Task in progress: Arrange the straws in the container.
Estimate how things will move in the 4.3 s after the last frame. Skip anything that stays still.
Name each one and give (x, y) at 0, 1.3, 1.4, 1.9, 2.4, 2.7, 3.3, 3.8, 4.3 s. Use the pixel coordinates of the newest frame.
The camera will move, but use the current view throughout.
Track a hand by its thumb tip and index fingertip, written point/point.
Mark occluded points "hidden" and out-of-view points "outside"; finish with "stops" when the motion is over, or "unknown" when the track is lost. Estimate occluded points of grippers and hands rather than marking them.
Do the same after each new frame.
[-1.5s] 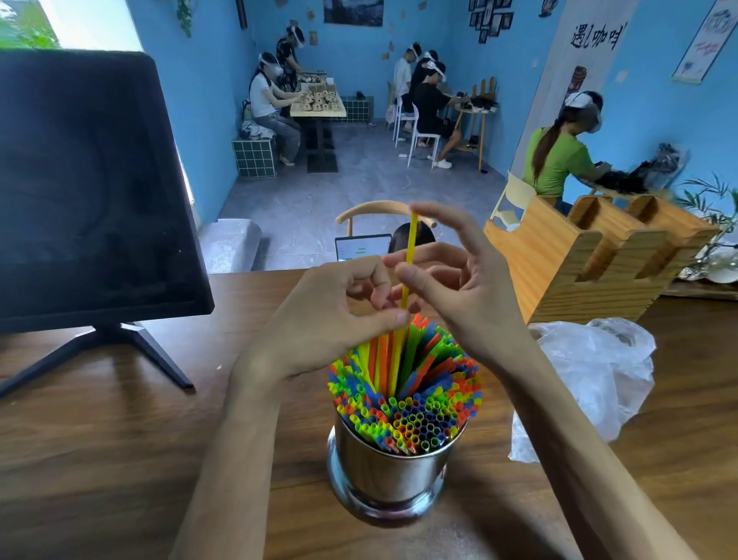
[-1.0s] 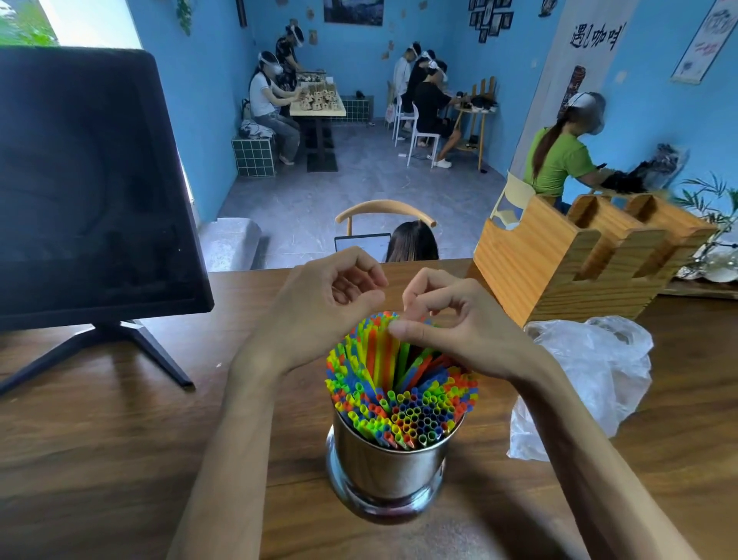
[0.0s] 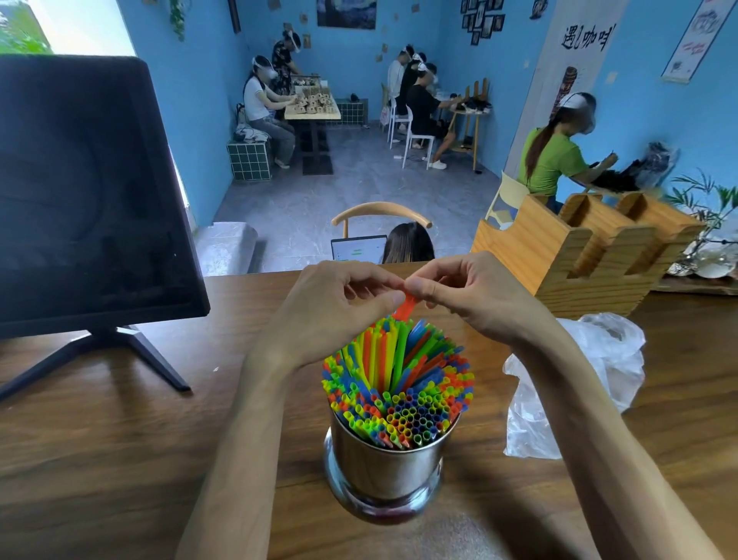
bunch of orange straws: (404, 307) (386, 256) (388, 250) (389, 257) (387, 260) (400, 268) (419, 226) (394, 238) (384, 255)
left hand: (403, 294)/(408, 286) (389, 218)/(388, 213) (388, 206)/(388, 194) (387, 216)/(378, 180) (390, 217)/(366, 186) (351, 190)/(321, 171) (363, 248)/(321, 260) (381, 198)/(382, 181) (392, 201)/(391, 191)
right hand: (406, 283)/(404, 295) (375, 284)/(376, 264) (378, 276)/(374, 267) (384, 280)/(379, 274) (390, 276)/(373, 276) (396, 276)/(382, 276) (415, 216)/(400, 215) (385, 248)/(376, 242) (373, 268)/(368, 263)

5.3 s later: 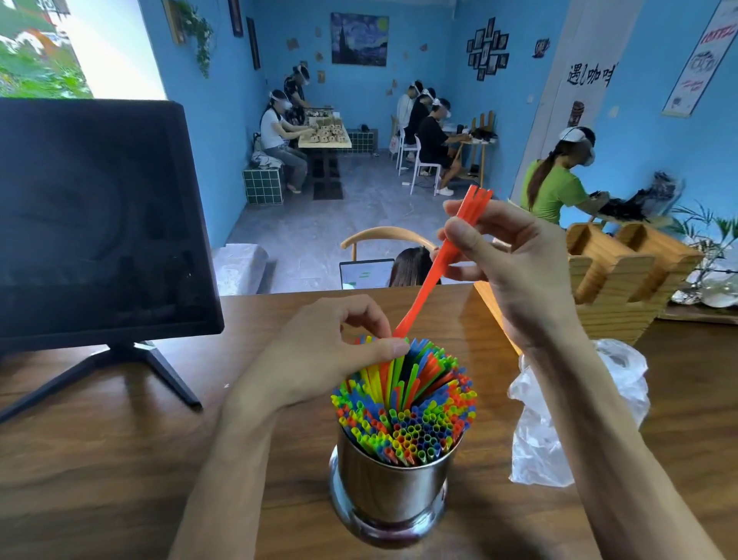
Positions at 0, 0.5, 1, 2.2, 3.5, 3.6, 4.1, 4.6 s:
bunch of orange straws: (438, 266) (399, 349) hidden hidden hidden hidden hidden hidden
left hand: (407, 348)/(387, 341) (387, 328)/(388, 328) (389, 316)/(412, 316) (407, 369)/(415, 355) (380, 362)/(419, 355) (378, 363)/(419, 355) (382, 364)/(416, 355) (449, 337)/(443, 311)
right hand: (451, 223)/(450, 210) (387, 333)/(393, 306) (391, 351)/(386, 349) (443, 350)/(431, 317) (449, 355)/(444, 345) (447, 353)/(441, 340) (450, 346)/(440, 327) (509, 255)/(521, 237)

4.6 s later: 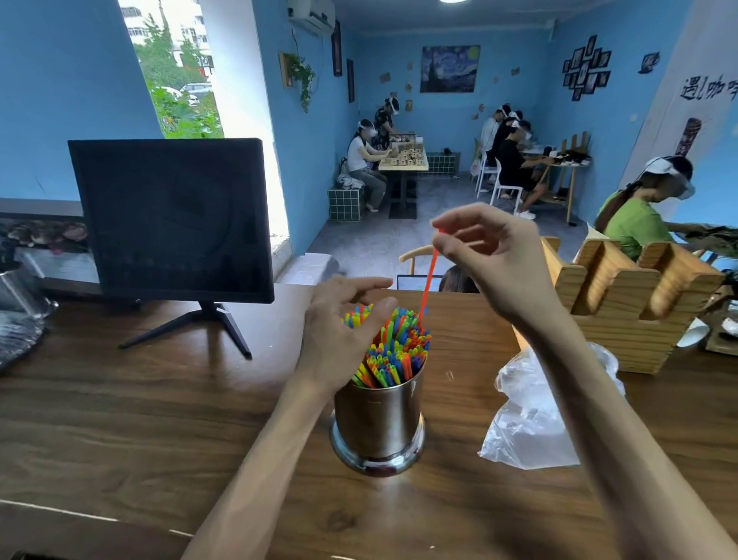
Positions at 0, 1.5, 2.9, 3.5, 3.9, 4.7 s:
orange straw: hidden hidden hidden (350, 270) (410, 261) hidden
left hand: (392, 297)/(391, 280) (355, 335)/(350, 326) (416, 374)/(404, 356) (320, 230)/(316, 217) (348, 311)/(345, 304) (402, 381)/(394, 358)
right hand: (432, 240)/(433, 226) (374, 315)/(368, 318) (377, 320)/(377, 323) (398, 300)/(380, 306) (462, 227)/(451, 223) (368, 321)/(369, 318)

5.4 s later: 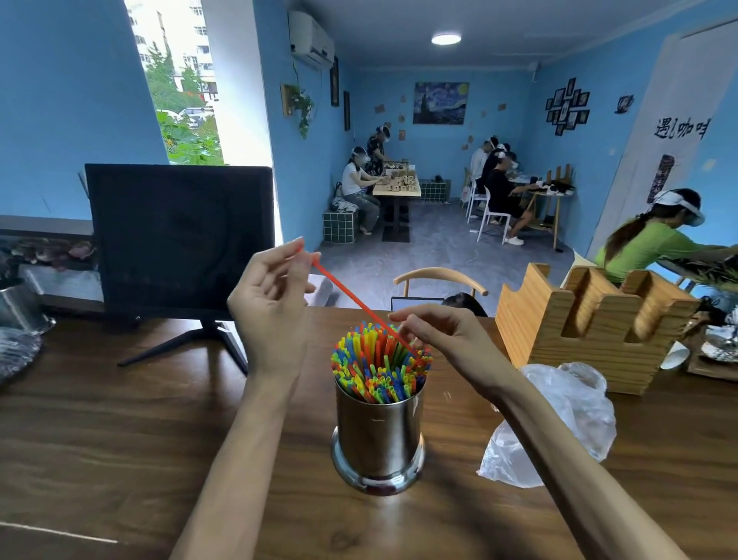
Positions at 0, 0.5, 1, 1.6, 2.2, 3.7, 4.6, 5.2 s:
orange straw: (360, 303) (350, 303) (382, 330) hidden hidden hidden hidden hidden
blue straw: hidden hidden hidden hidden hidden hidden (374, 300) (409, 284)
left hand: (301, 254)/(298, 245) (279, 277)/(273, 281) (382, 296)/(388, 289) (396, 344)/(396, 334) (338, 302)/(351, 318) (388, 354)/(384, 347) (393, 254)/(393, 253) (400, 364)/(413, 349)
right hand: (407, 319)/(391, 317) (416, 325)/(414, 312) (397, 349)/(395, 346) (412, 357)/(410, 344) (433, 226)/(439, 222) (419, 323)/(404, 325) (398, 318)/(390, 320) (406, 252)/(420, 225)

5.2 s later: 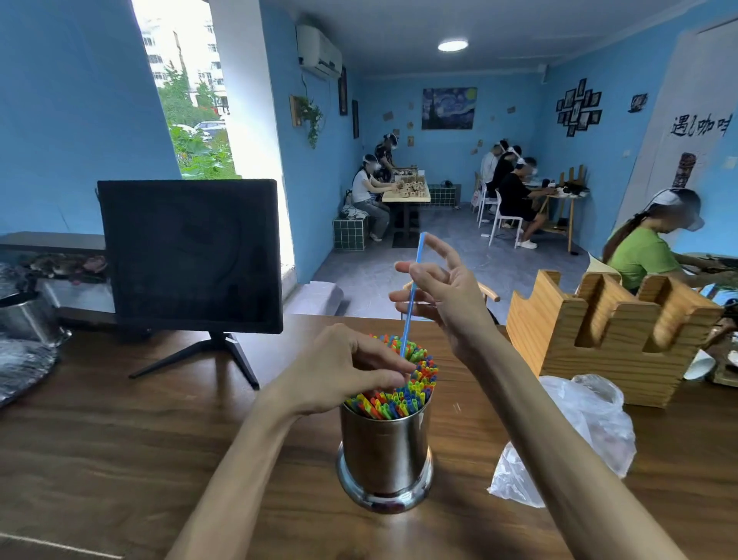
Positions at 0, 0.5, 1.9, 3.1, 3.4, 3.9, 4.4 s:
blue straw: (412, 296) (356, 289) hidden hidden hidden hidden hidden
orange straw: hidden hidden hidden (353, 302) (380, 349) hidden hidden
left hand: (402, 380)/(415, 364) (309, 255)/(320, 256) (372, 332)/(377, 335) (318, 249)/(318, 243) (381, 306)/(385, 301) (362, 377)/(367, 365) (369, 382)/(364, 372)
right hand: (408, 263)/(422, 235) (397, 307)/(396, 316) (390, 329)/(387, 335) (372, 342)/(365, 335) (379, 337)/(372, 339) (388, 341)/(377, 341) (386, 343)/(374, 342)

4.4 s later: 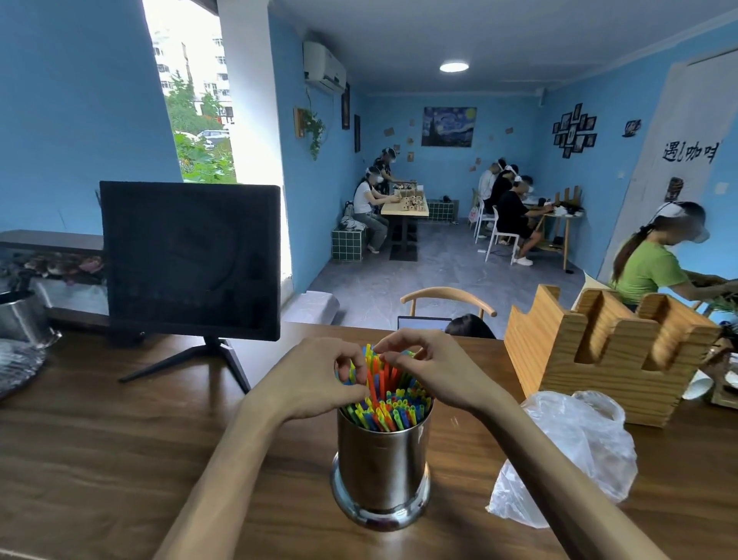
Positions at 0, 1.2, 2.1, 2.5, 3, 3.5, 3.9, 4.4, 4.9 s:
green straw: hidden hidden hidden (378, 322) (406, 301) (419, 325) (408, 355) hidden hidden
orange straw: hidden hidden hidden hidden hidden hidden hidden (368, 331) (422, 286)
left hand: (369, 392)/(364, 381) (373, 363)/(374, 356) (405, 356)/(400, 359) (372, 274)/(382, 268) (338, 300)/(340, 289) (381, 322)/(383, 318) (398, 337)/(393, 338) (379, 283)/(379, 284) (392, 281)/(383, 276)
right hand: (387, 352)/(375, 351) (468, 273)/(453, 275) (412, 364)/(409, 363) (394, 352)/(388, 333) (459, 292)/(453, 300) (417, 303)/(427, 265) (397, 343)/(399, 317) (399, 348)/(390, 337) (425, 282)/(399, 286)

